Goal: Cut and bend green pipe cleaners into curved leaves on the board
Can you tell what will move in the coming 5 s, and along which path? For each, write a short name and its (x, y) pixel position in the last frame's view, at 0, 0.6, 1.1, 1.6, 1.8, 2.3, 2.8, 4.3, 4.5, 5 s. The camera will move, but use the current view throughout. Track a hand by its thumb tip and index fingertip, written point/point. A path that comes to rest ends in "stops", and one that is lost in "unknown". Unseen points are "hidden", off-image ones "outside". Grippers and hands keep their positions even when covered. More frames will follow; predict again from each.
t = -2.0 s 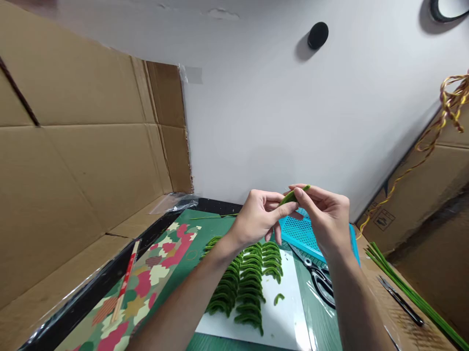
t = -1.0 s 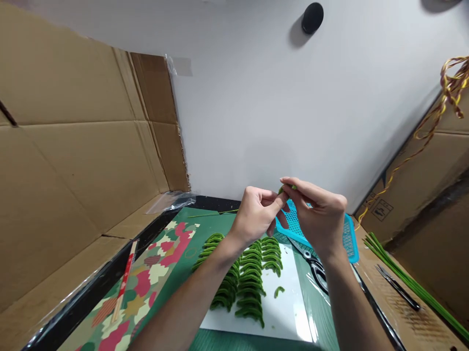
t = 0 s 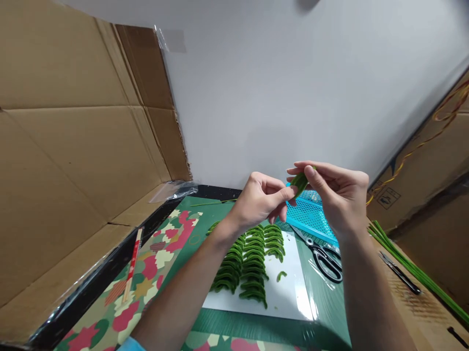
curved green pipe cleaner leaf: (299, 182) (298, 181) (291, 196) (294, 202) (291, 203) (293, 249) (294, 271) (286, 192) (284, 188) (292, 189)
short bent green pipe cleaner piece: (281, 274) (281, 274) (281, 274) (281, 274) (281, 274) (281, 274) hidden (284, 180) (283, 175) (291, 175)
left hand: (306, 189)/(295, 208) (303, 188)/(298, 197) (297, 192)/(293, 195) (302, 202)/(299, 210) (294, 206)/(288, 216) (283, 247)/(284, 250) (284, 260)/(288, 263) (296, 191)/(288, 192) (296, 187)/(290, 187) (293, 185)/(295, 189)
right hand: (305, 170)/(295, 167) (296, 177)/(289, 172) (297, 180)/(281, 179) (295, 184)/(277, 184) (297, 200)/(280, 201) (304, 215)/(292, 205) (302, 217)/(290, 202) (304, 188)/(298, 177) (292, 192)/(286, 180) (301, 190)/(296, 190)

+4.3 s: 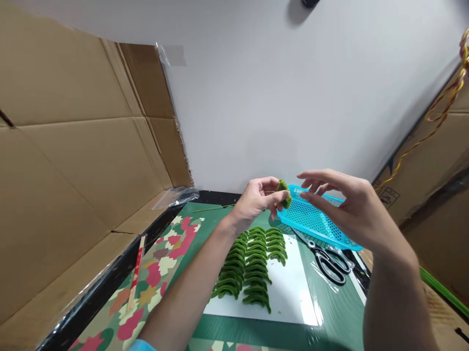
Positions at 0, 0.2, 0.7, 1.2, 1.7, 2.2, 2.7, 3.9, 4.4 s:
curved green pipe cleaner leaf: (285, 196) (283, 192) (290, 193) (295, 199) (290, 200) (290, 203) (287, 198) (276, 246) (279, 254)
short bent green pipe cleaner piece: (282, 184) (281, 180) (289, 180) (293, 182) (293, 189) hidden hidden hidden hidden
left hand: (294, 195)/(287, 195) (295, 191)/(289, 190) (291, 189)/(294, 192) (296, 194)/(298, 201) (298, 202)/(294, 206) (298, 205)/(297, 207) (295, 205)/(294, 204) (279, 247)/(282, 244) (261, 233)/(266, 234)
right hand: (302, 192)/(296, 181) (291, 196)/(285, 185) (299, 194)/(295, 194) (299, 188)/(293, 192) (296, 195)/(294, 195) (296, 195)/(294, 196) (292, 195)/(293, 191) (285, 248)/(281, 247) (288, 258)/(284, 259)

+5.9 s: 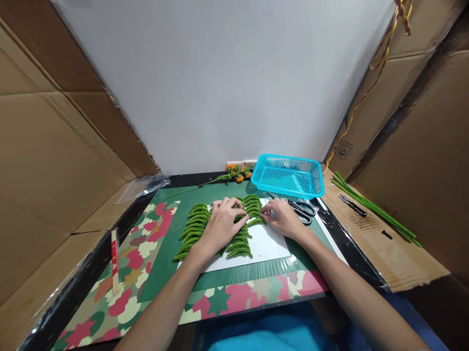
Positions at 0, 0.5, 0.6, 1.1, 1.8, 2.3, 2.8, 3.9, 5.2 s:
curved green pipe cleaner leaf: (254, 214) (254, 214) (254, 214) (256, 210) (255, 205) (255, 205) (255, 207) stops
left hand: (248, 216)/(247, 218) (254, 214)/(251, 214) (255, 214)/(249, 215) (253, 209)/(249, 213) (257, 205)/(254, 204) (259, 206)/(260, 205) (260, 208)/(262, 205) (260, 208)/(260, 207) (257, 212)/(257, 210)
right hand: (261, 214)/(262, 217) (266, 206)/(265, 210) (269, 204)/(267, 208) (267, 205)/(266, 207) (260, 210)/(258, 204) (262, 209)/(258, 205) (264, 210)/(258, 208) (260, 211)/(260, 211) (262, 212)/(260, 212)

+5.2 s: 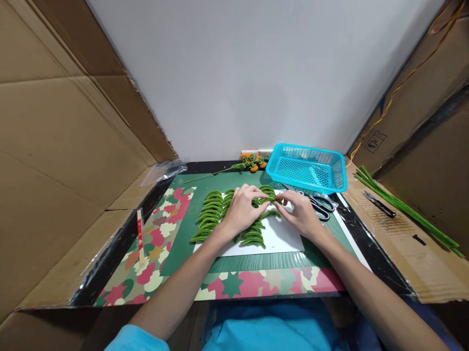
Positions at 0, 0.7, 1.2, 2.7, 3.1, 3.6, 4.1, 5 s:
curved green pipe cleaner leaf: (270, 214) (270, 214) (268, 214) (267, 210) (265, 206) stops
left hand: (270, 202)/(270, 200) (268, 206)/(268, 206) (268, 207)/(268, 207) (254, 191)/(251, 198) (252, 186)/(250, 192) (247, 183)/(245, 189) (246, 190)/(246, 197) unknown
right hand: (276, 203)/(273, 202) (275, 207)/(274, 208) (278, 208)/(275, 212) (273, 211)/(271, 209) (271, 197)/(272, 199) (272, 199)/(272, 203) (272, 205)/(277, 214) unknown

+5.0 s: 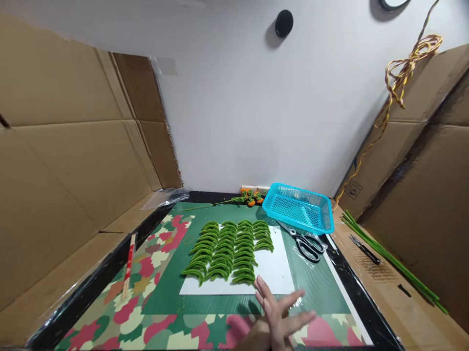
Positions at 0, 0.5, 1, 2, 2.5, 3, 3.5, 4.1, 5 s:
bunch of long green pipe cleaners: (388, 258) (388, 258) (388, 258) (376, 241) (370, 235) (353, 243) stops

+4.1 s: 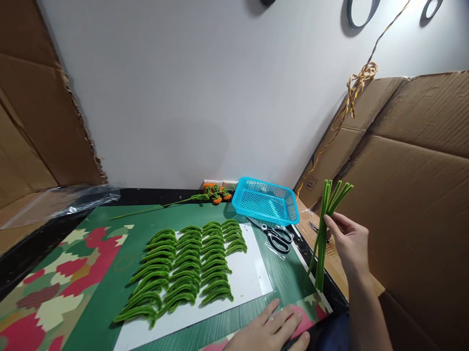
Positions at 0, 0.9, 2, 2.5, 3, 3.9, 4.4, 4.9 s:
bunch of long green pipe cleaners: (323, 232) (324, 233) (308, 243) (308, 248) (303, 251) (288, 262) (288, 259) (300, 238)
left hand: (291, 343)/(308, 334) (291, 344)/(308, 335) (292, 346)/(308, 335) (293, 347)/(309, 335) (294, 349)/(309, 336) outside/(310, 337) outside/(311, 338) outside/(312, 338)
right hand: (323, 217)/(322, 213) (327, 217)/(322, 215) (306, 219)/(301, 220) (304, 219)/(298, 219) (299, 219)/(294, 219) (282, 243)/(282, 244) (287, 261)/(283, 249) (298, 240)/(298, 229)

